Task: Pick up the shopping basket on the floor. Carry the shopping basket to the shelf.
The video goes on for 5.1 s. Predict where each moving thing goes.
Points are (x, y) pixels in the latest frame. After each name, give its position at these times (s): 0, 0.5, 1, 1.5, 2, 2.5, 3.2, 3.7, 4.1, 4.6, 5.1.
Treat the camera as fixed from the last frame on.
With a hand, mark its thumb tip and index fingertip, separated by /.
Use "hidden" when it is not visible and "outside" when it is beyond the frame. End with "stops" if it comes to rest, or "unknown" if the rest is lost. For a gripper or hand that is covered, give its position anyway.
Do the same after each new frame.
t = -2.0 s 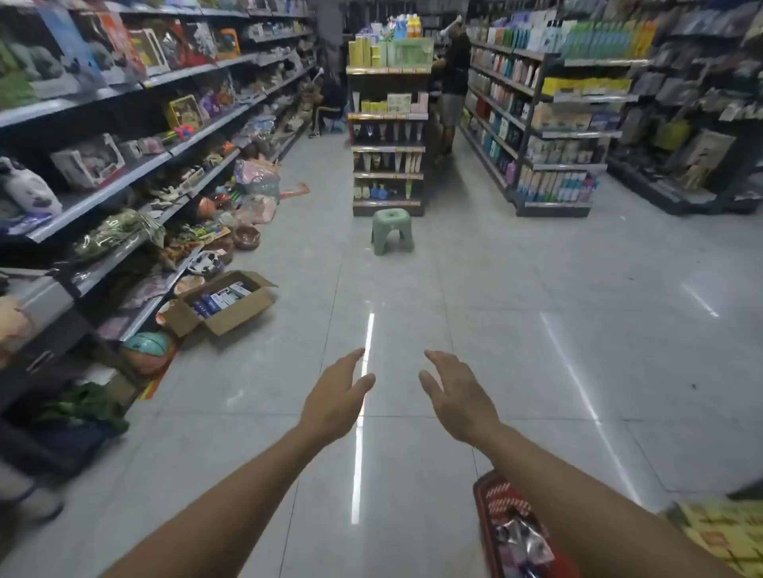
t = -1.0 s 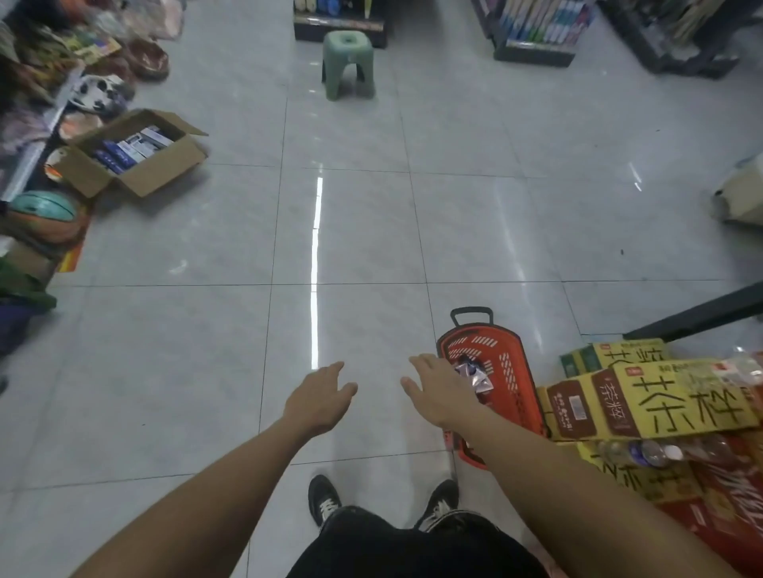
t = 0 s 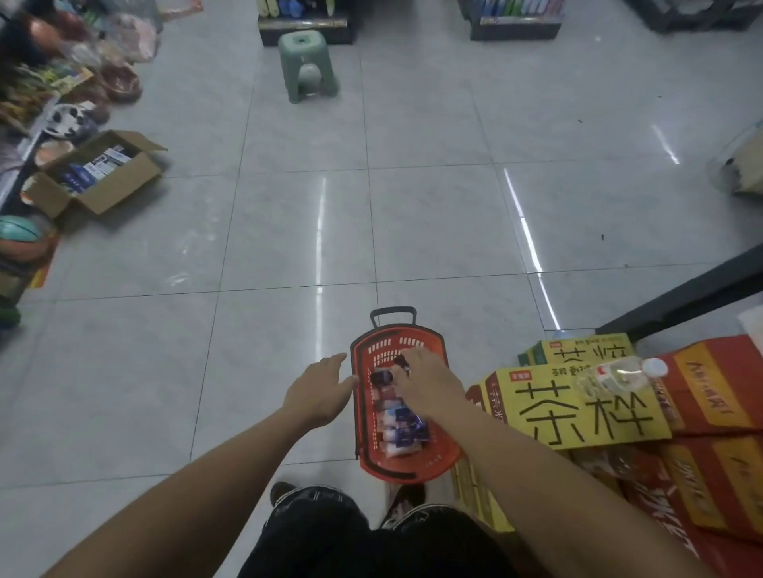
red shopping basket: (403, 403) (403, 403) (403, 403) (403, 403) (403, 382) (401, 387) (386, 372) (364, 340) (345, 340) (352, 302) (388, 205)
left hand: (358, 372)/(344, 352) (357, 364)/(342, 347) (388, 362)/(370, 353) (392, 381)/(380, 379) (381, 396)/(360, 390) (369, 392)/(361, 391) (337, 355)/(325, 356) (299, 299)/(278, 297) (271, 302)/(252, 301) (283, 265)/(261, 266) (328, 172)/(311, 181)
right hand: (396, 364)/(406, 349) (412, 361)/(419, 351) (438, 369)/(440, 373) (433, 385)/(441, 382) (436, 390)/(449, 389) (438, 388)/(447, 389) (432, 351)/(450, 356) (425, 299)/(454, 301) (413, 300)/(442, 301) (418, 270)/(447, 274) (441, 177)/(464, 181)

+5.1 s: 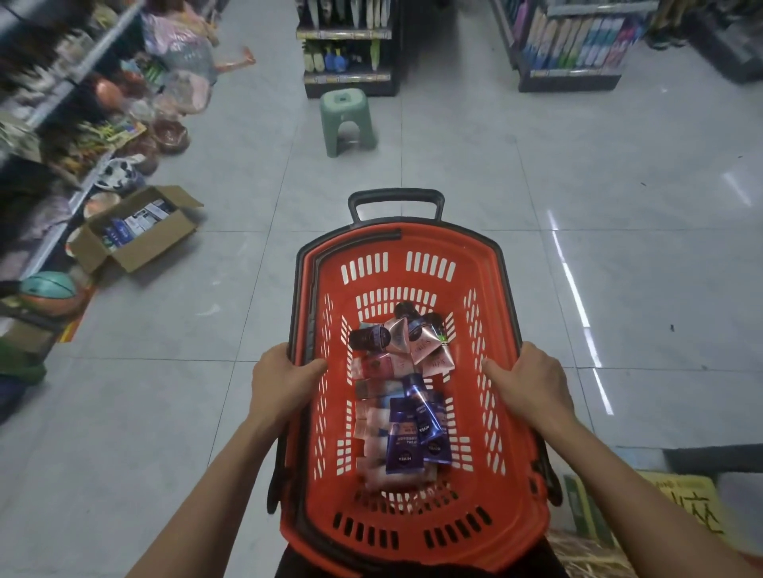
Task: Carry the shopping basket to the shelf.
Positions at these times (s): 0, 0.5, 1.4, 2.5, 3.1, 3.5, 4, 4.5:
red shopping basket: (408, 391) (423, 298) (374, 149) (454, 57) (424, 16) (413, 0) outside outside
left hand: (333, 352)/(313, 351) (356, 263)/(341, 267) (327, 127)/(319, 132) (413, 41)/(401, 48) outside/(383, 7) outside outside outside
right hand: (480, 356)/(510, 356) (486, 273)/(509, 278) (427, 138)/(446, 147) (490, 50)/(505, 55) (460, 11)/(474, 16) outside/(461, 1) outside outside

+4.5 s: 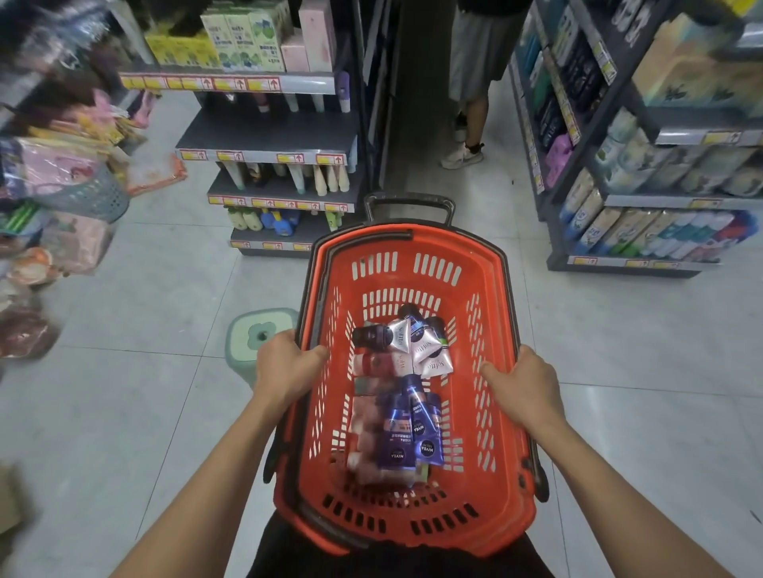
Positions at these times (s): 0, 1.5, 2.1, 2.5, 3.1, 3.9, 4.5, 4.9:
red shopping basket: (405, 384) (330, 203) (332, 151) (314, 142) (265, 159) (256, 225) (269, 250) (273, 252)
left hand: (325, 341)/(311, 345) (268, 179)/(261, 187) (273, 148)/(270, 152) (263, 151)/(262, 151) (216, 176)/(216, 181) (237, 232)/(239, 245) (261, 266)/(258, 273) (266, 267)/(262, 273)
right hand: (481, 356)/(503, 358) (373, 168)/(390, 170) (354, 117)/(365, 116) (327, 108)/(335, 103) (268, 125)/(279, 120) (266, 201)/(267, 203) (278, 225)/(279, 225) (280, 228)/(281, 226)

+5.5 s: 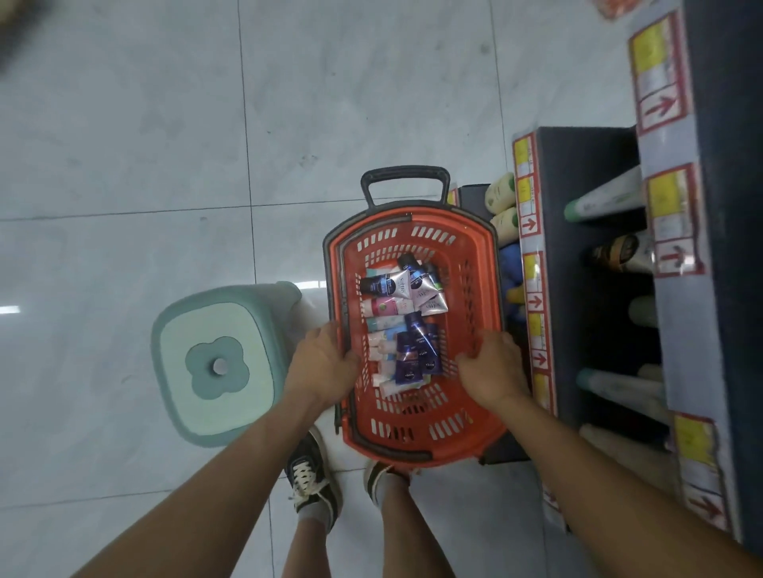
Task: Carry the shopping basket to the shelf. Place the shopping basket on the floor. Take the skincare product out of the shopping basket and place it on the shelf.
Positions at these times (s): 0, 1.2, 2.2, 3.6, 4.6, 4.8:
right hand: (455, 353)/(467, 340) outside outside (499, 539)/(493, 563) (414, 364)/(414, 373) (412, 367)/(409, 378)

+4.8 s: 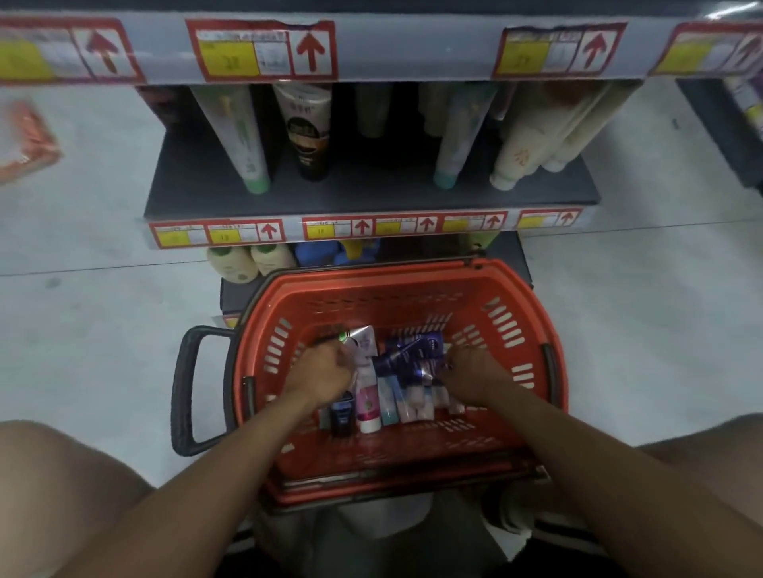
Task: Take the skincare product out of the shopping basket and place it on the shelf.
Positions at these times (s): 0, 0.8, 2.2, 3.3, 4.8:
silver and black Softto tube with green label: (356, 340) (356, 340) (356, 340) (361, 343) (294, 242)
blue Nivea Men tube: (410, 353) (410, 353) (410, 353) (417, 354) (433, 237)
left hand: (349, 365)/(354, 367) (336, 380)/(336, 383) (314, 349)/(323, 337) (370, 367)/(345, 355) (340, 292)/(262, 248)
right hand: (441, 370)/(453, 372) (427, 370)/(436, 368) (415, 368)/(418, 381) (407, 363)/(408, 358) (398, 305)/(436, 243)

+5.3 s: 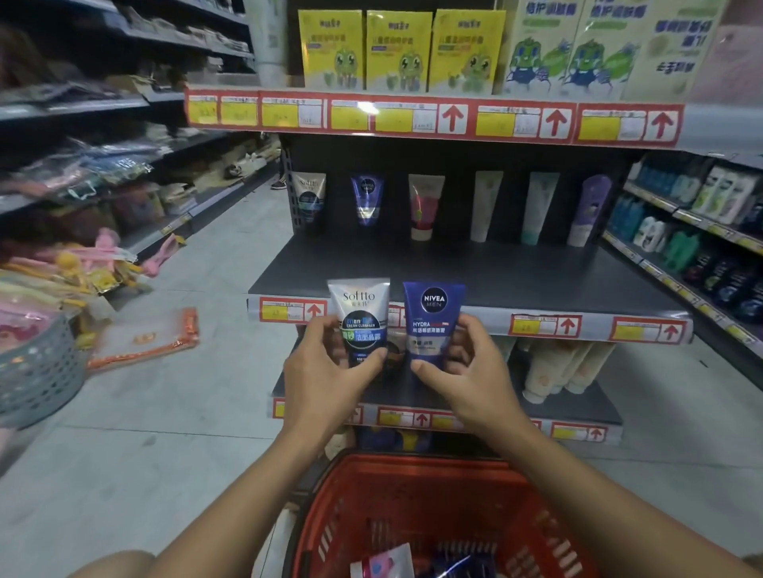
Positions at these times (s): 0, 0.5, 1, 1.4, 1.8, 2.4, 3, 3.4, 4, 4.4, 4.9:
silver and black Softto tube with green label: (360, 319) (328, 233) (322, 239) (308, 222) (305, 205) stops
blue Nivea Men tube: (430, 322) (402, 236) (394, 245) (376, 227) (369, 210) (365, 207) stops
left hand: (385, 348)/(344, 322) (350, 259)/(309, 234) (347, 267)/(305, 243) (332, 254)/(297, 241) (324, 237)/(295, 226) (320, 231)/(300, 232) (320, 234)/(300, 232) (314, 240)/(290, 232) (341, 270)/(339, 255) (387, 306)/(383, 282) (428, 385)/(424, 367)
right hand: (412, 367)/(437, 321) (382, 273)/(410, 236) (375, 282)/(403, 253) (358, 263)/(383, 243) (352, 244)/(377, 228) (354, 241)/(377, 230) (354, 244)/(380, 231) (361, 256)/(375, 246) (412, 279)/(418, 267) (452, 313)/(458, 295) (487, 401)/(491, 387)

